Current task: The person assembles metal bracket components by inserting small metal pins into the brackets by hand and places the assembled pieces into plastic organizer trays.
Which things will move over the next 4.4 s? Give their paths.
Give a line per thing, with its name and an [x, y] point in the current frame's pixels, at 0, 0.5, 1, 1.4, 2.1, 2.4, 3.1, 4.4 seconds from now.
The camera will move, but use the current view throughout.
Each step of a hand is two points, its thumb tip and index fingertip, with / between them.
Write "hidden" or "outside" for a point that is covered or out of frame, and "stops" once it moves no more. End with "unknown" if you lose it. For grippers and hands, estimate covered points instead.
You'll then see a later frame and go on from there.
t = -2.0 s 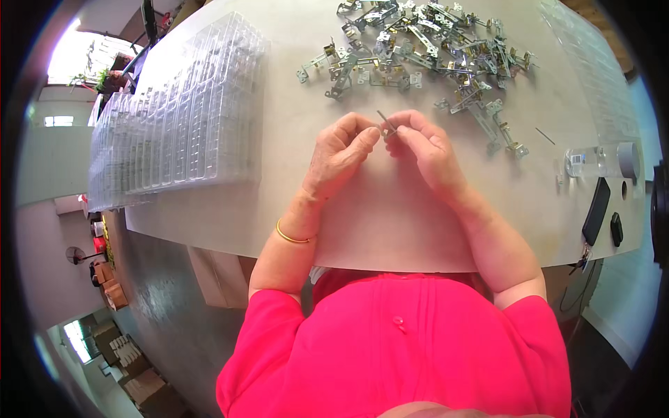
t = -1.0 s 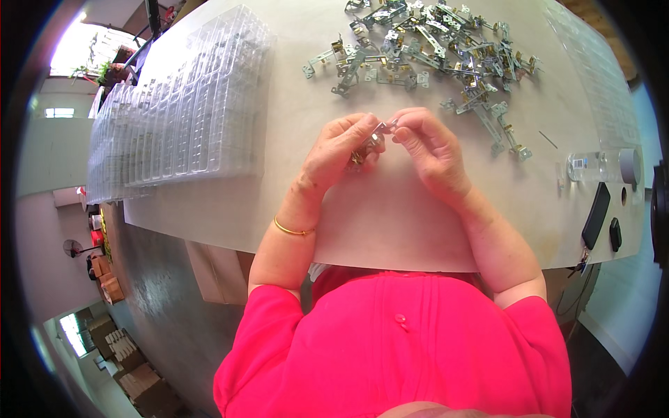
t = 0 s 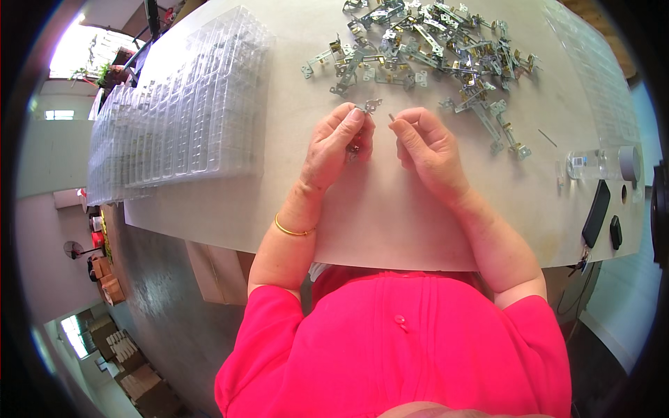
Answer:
thin metal pin: [392, 118] [390, 117] [388, 118] [387, 121] [393, 115] [392, 116] [394, 120] [404, 106]
silver metal bracket: [362, 123] [373, 118] [373, 119] [378, 127] [368, 120] [372, 119] [391, 133] [380, 113]
left hand: [355, 109]/[368, 128] [369, 114]/[373, 133] [370, 118]/[372, 132] [384, 132]/[377, 137] [361, 110]/[370, 130] [363, 113]/[370, 134] [388, 138]/[382, 145] [376, 126]/[380, 111]
right hand: [399, 124]/[394, 128] [397, 125]/[393, 129] [399, 126]/[398, 118] [394, 132]/[393, 127] [398, 125]/[395, 129] [397, 125]/[395, 129] [409, 124]/[394, 124] [411, 114]/[407, 111]

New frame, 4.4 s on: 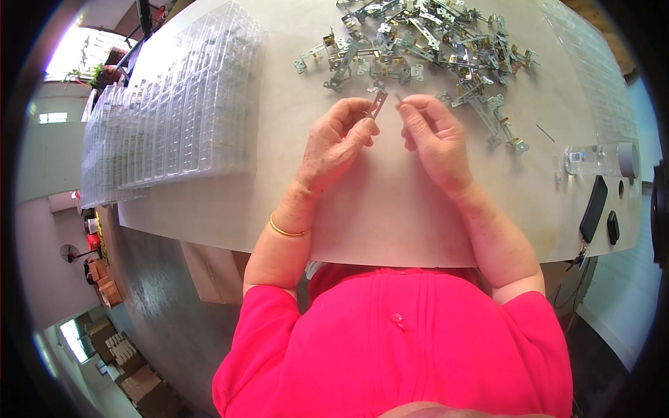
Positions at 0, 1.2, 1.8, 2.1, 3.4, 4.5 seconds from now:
thin metal pin: [399, 100] [394, 104] [422, 93] [424, 93] [290, 227] [290, 235]
silver metal bracket: [375, 108] [376, 102] [404, 116] [398, 117] [125, 92] [155, 83]
left hand: [371, 121]/[375, 106] [374, 123]/[371, 101] [394, 133]/[392, 120] [392, 131]/[386, 116] [124, 97]/[126, 96] [152, 89]/[150, 92]
right hand: [407, 108]/[403, 106] [398, 120]/[398, 121] [423, 101]/[416, 100] [426, 100]/[418, 99] [298, 227]/[296, 222] [301, 236]/[295, 231]

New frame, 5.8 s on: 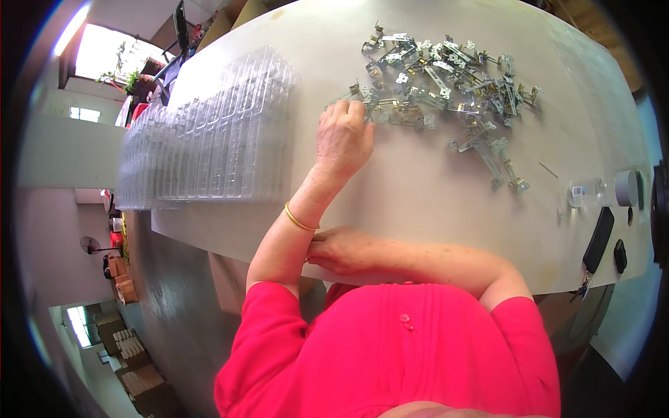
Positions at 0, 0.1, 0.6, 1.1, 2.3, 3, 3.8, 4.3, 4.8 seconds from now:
thin metal pin: [307, 260] [305, 261] [303, 263] [304, 262] [395, 139] [392, 143] [389, 143] [415, 138] [391, 142]
silver metal bracket: [368, 106] [368, 104] [372, 94] [367, 88] [384, 139] [378, 139] [384, 149] [390, 151] [370, 144]
left hand: [370, 123]/[363, 113] [370, 117]/[364, 105] [375, 104]/[367, 102] [368, 93]/[362, 93] [377, 136]/[379, 140] [373, 135]/[372, 141] [386, 147]/[382, 150] [384, 147]/[382, 153] [364, 133]/[366, 142]
right hand: [312, 262]/[304, 259] [313, 261]/[306, 259] [314, 264]/[317, 259] [314, 263]/[305, 258] [399, 148]/[396, 152] [395, 153]/[399, 143] [395, 152]/[393, 147] [414, 142]/[411, 145] [395, 152]/[395, 152]

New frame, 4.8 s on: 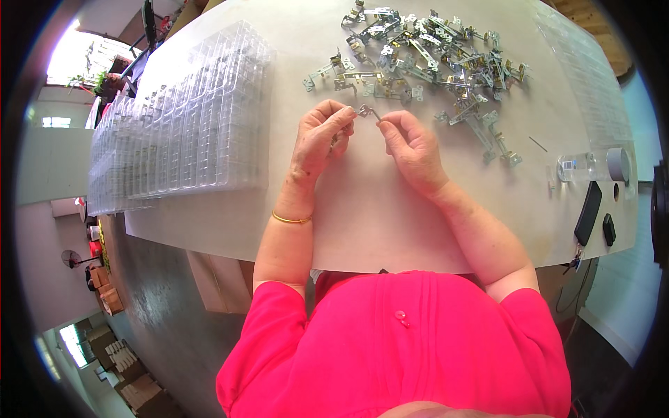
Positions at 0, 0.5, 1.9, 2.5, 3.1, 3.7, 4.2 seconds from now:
thin metal pin: [376, 116] [377, 116] [378, 128] [395, 125] [377, 116] stops
silver metal bracket: [353, 119] [367, 121] [358, 135] [363, 109] [361, 114] [360, 114] [369, 124]
left hand: [347, 108]/[350, 118] [361, 116]/[360, 123] [358, 116]/[365, 129] [347, 109]/[365, 97] [358, 113]/[363, 128] [358, 114]/[361, 126] [374, 131]/[365, 135]
right hand: [381, 126]/[381, 127] [384, 126]/[382, 126] [383, 133]/[381, 129] [398, 112]/[392, 116] [384, 124]/[379, 126] [385, 125]/[384, 117] [380, 129]/[383, 123]

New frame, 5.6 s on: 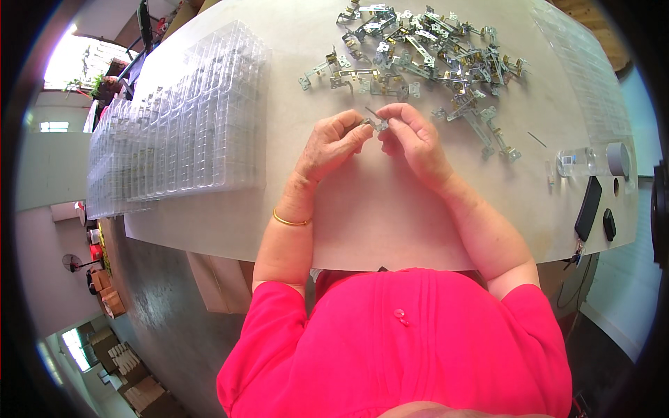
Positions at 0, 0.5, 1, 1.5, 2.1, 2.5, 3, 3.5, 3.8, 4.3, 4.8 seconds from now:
thin metal pin: [373, 113] [394, 103] [385, 109] [397, 98] [379, 114] [375, 118] [388, 114] [407, 103] [452, 114] [446, 116] [453, 117]
silver metal bracket: [375, 124] [380, 121] [376, 117] [375, 108] [372, 110] [376, 110] [378, 113] [395, 112] [395, 110] [353, 87] [154, 115]
left hand: [371, 126]/[369, 134] [376, 133]/[372, 136] [375, 128]/[369, 123] [368, 126]/[377, 120] [374, 128]/[370, 110] [377, 127]/[372, 109] [376, 121]/[373, 108] [384, 127]/[384, 119] [391, 127]/[385, 116] [367, 107]/[356, 105] [158, 129]/[158, 129]
right hand: [390, 120]/[380, 119] [396, 109]/[392, 105] [389, 115]/[385, 110] [401, 105]/[397, 100] [385, 122]/[381, 117] [385, 123]/[385, 122] [393, 121]/[389, 120] [412, 105]/[403, 104] [417, 101]/[409, 99] [419, 99]/[413, 93] [411, 101]/[403, 100]

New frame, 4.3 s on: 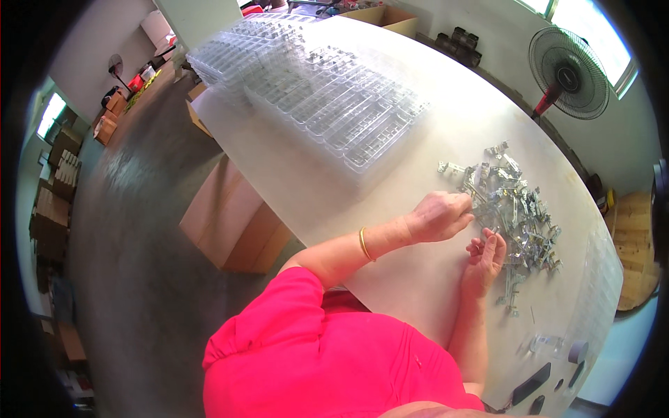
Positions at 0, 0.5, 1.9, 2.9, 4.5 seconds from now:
thin metal pin: [498, 261] [501, 264] [494, 265] [467, 225] [464, 223]
silver metal bracket: [473, 201] [362, 75] [310, 90] hidden hidden
left hand: [468, 218]/[464, 212] [355, 86]/[350, 85] [311, 95]/[302, 93] [449, 154]/[448, 152] [458, 181]/[448, 188]
right hand: [492, 239]/[491, 232] [487, 236]/[483, 232] [479, 238]/[477, 233] [469, 230]/[465, 229] [466, 231]/[462, 231]

